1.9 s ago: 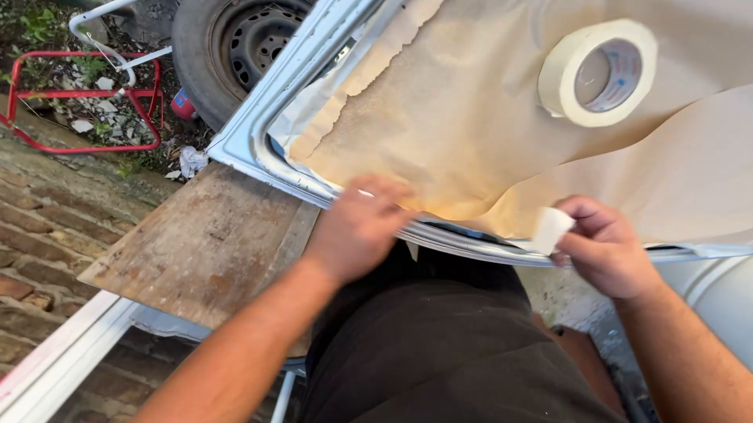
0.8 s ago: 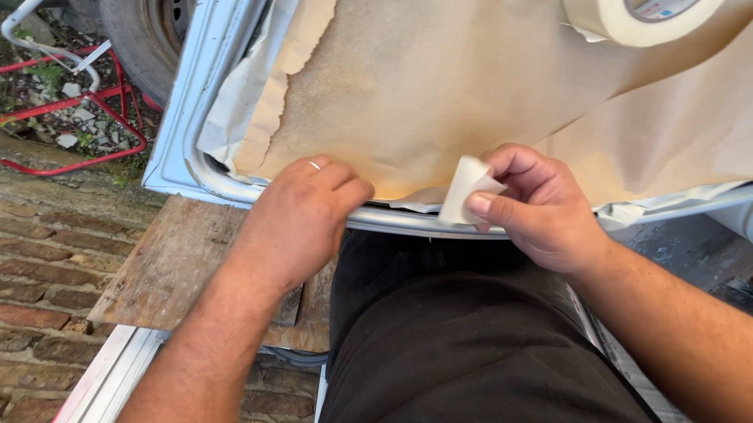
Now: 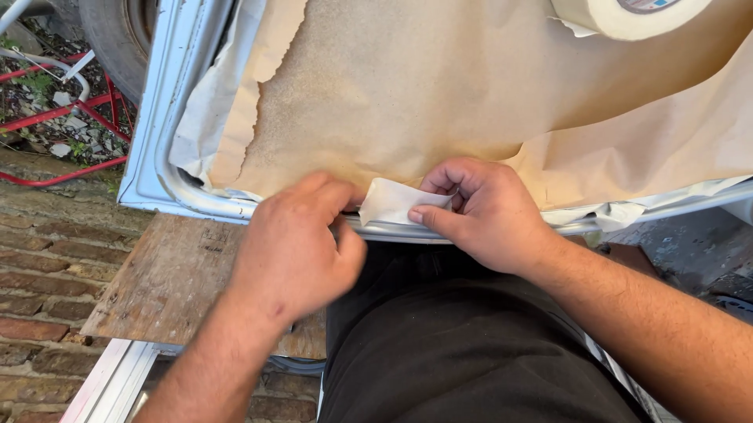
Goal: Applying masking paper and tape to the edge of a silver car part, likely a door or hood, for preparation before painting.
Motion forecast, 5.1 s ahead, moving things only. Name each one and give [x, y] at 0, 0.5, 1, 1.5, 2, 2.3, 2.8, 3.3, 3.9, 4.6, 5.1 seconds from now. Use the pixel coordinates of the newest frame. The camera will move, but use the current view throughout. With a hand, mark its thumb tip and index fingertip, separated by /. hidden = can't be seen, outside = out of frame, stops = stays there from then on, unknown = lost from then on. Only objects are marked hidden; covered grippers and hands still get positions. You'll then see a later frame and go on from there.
strip of masking tape: [400, 203] [404, 205] [397, 208] [395, 213] [400, 234] [401, 236] [393, 214] [391, 213] [395, 204] stops
left hand: [342, 230]/[352, 207] [355, 207]/[348, 208] [360, 215]/[346, 209] [360, 218]/[344, 213] [356, 245]/[346, 239] [356, 251]/[350, 244] [360, 213]/[344, 216] [360, 210]/[343, 209] [357, 202]/[336, 171] [358, 208]/[341, 174] [356, 210]/[347, 173]
right hand: [421, 219]/[429, 206] [435, 222]/[434, 201] [429, 226]/[433, 203] [430, 226]/[438, 209] [437, 240]/[438, 228] [437, 246]/[439, 236] [424, 221]/[434, 220] [424, 221]/[431, 219] [428, 217]/[435, 206] [423, 217]/[430, 212] [426, 219]/[431, 212]

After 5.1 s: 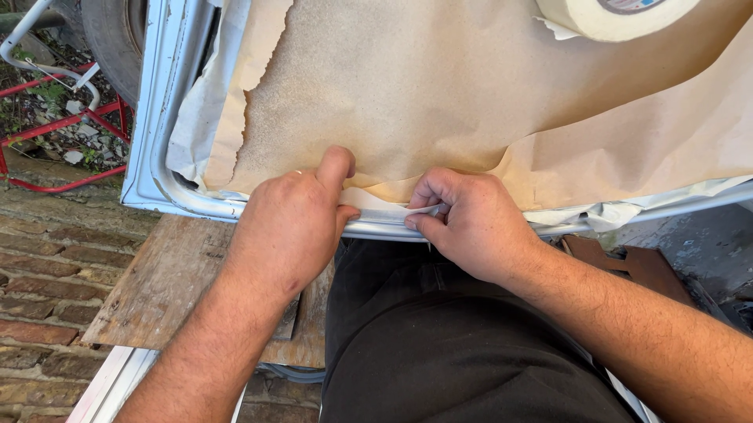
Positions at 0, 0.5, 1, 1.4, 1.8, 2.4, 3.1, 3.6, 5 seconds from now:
strip of masking tape: [381, 207] [389, 211] [386, 214] [378, 215] [373, 211] [380, 212] [377, 211] [358, 227] [358, 227]
left hand: [347, 213]/[336, 175] [359, 218]/[352, 221] [381, 236]/[385, 223] [392, 236]/[402, 224] [390, 236]/[402, 226] [390, 239]/[404, 229] [385, 243]/[409, 224] [393, 247]/[416, 227] [353, 226]/[351, 194]
right hand: [416, 222]/[421, 215] [422, 227]/[422, 216] [423, 226]/[420, 215] [417, 227]/[415, 217] [420, 223]/[420, 209] [426, 220]/[427, 207] [423, 219]/[422, 199] [471, 231]/[479, 221] [417, 255]/[410, 235]

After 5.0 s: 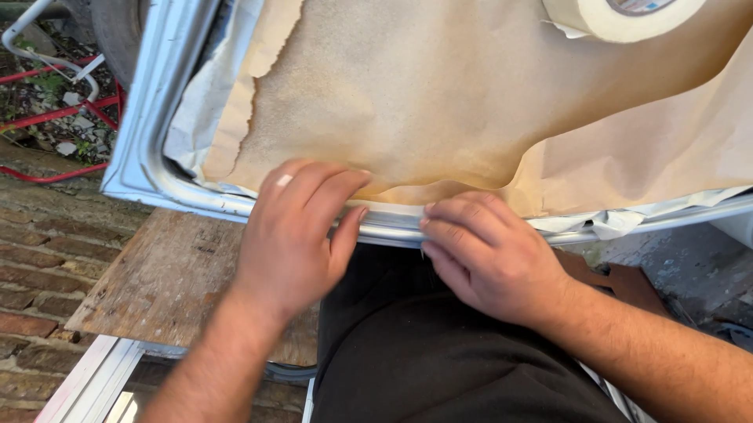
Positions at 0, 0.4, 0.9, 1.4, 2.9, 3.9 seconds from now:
left hand: [365, 212]/[366, 179] [369, 216]/[370, 205] [369, 243]/[381, 221] [371, 226]/[378, 208] [365, 220]/[370, 206] [279, 185]/[271, 177]
right hand: [428, 244]/[422, 223] [410, 265]/[396, 229] [404, 257]/[394, 224] [399, 246]/[389, 212] [415, 250]/[413, 204] [410, 259]/[392, 204]

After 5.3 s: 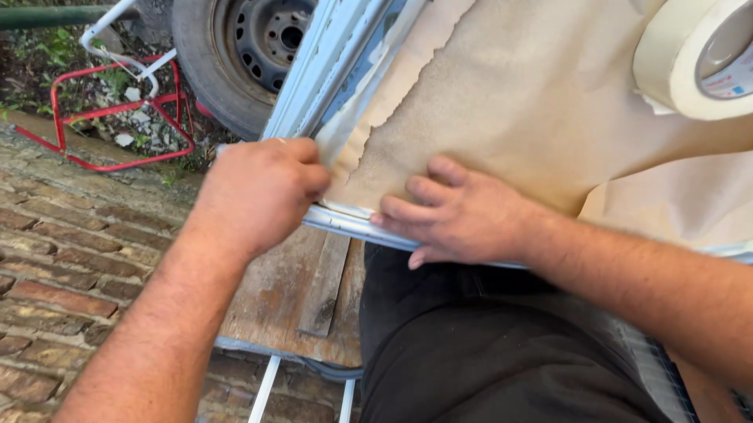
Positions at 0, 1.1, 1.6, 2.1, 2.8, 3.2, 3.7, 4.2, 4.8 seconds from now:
roll of cream masking tape: [701, 56] [701, 56] [530, 289] [472, 299] [513, 298] [523, 347] [691, 57] [690, 64] [690, 64]
strip of masking tape: hidden hidden hidden hidden [452, 405] [407, 398] [294, 301] [408, 211] [410, 201]
left hand: [312, 184]/[306, 195] [364, 294]/[355, 298] [512, 351]/[470, 266] [442, 336]/[436, 331] outside/[394, 422] [324, 353]/[312, 342] [273, 304]/[237, 284] [386, 219]/[364, 206] [356, 222]/[359, 195]

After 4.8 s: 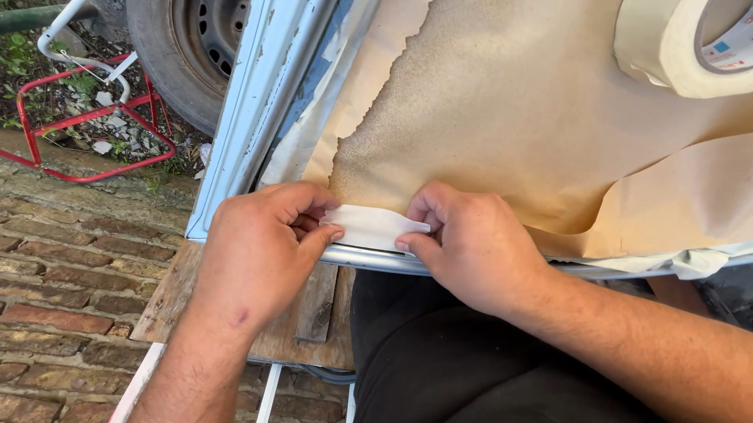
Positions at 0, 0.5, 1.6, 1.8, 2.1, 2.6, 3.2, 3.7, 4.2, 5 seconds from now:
left hand: [329, 240]/[329, 209] [327, 236]/[331, 212] [328, 232]/[321, 214] [332, 228]/[321, 215] [321, 235]/[317, 233] [330, 262]/[342, 242] [336, 265]/[344, 240] [336, 261]/[343, 239] [327, 255]/[327, 238] [328, 260]/[312, 237]
right hand: [410, 245]/[419, 231] [405, 243]/[415, 222] [400, 245]/[415, 229] [402, 241]/[421, 214] [412, 244]/[429, 235] [420, 267]/[406, 250] [391, 273]/[375, 245] [387, 276]/[366, 240] [391, 275]/[373, 247] [397, 283]/[379, 253]

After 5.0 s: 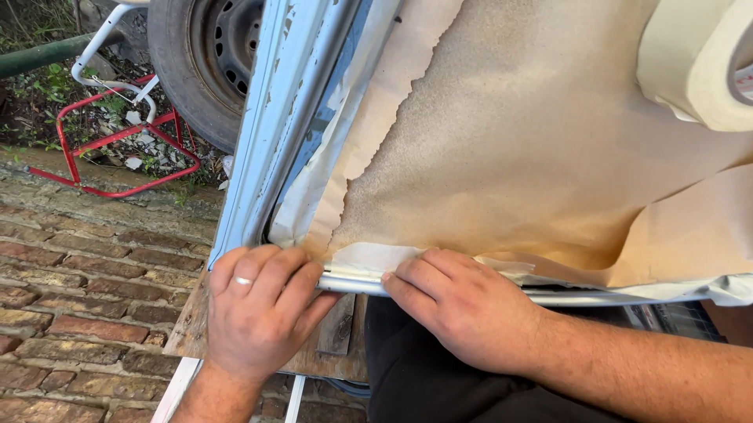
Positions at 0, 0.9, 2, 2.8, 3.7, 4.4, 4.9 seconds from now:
roll of cream masking tape: [706, 61] [706, 61] [649, 203] [535, 386] [747, 75] [674, 90] [674, 90]
short piece of masking tape: hidden hidden hidden hidden [368, 274] [412, 258] [408, 252]
left hand: [338, 286]/[321, 266] [371, 309]/[379, 280] [410, 336]/[384, 286] outside [338, 300]/[325, 293] [387, 273]/[383, 254] [381, 266]/[381, 254]
right hand: [408, 309]/[388, 279] [543, 266]/[551, 273] [643, 266]/[656, 233] [505, 414]/[469, 365] [624, 122]/[642, 100] [426, 279]/[451, 271] [419, 272]/[442, 260]

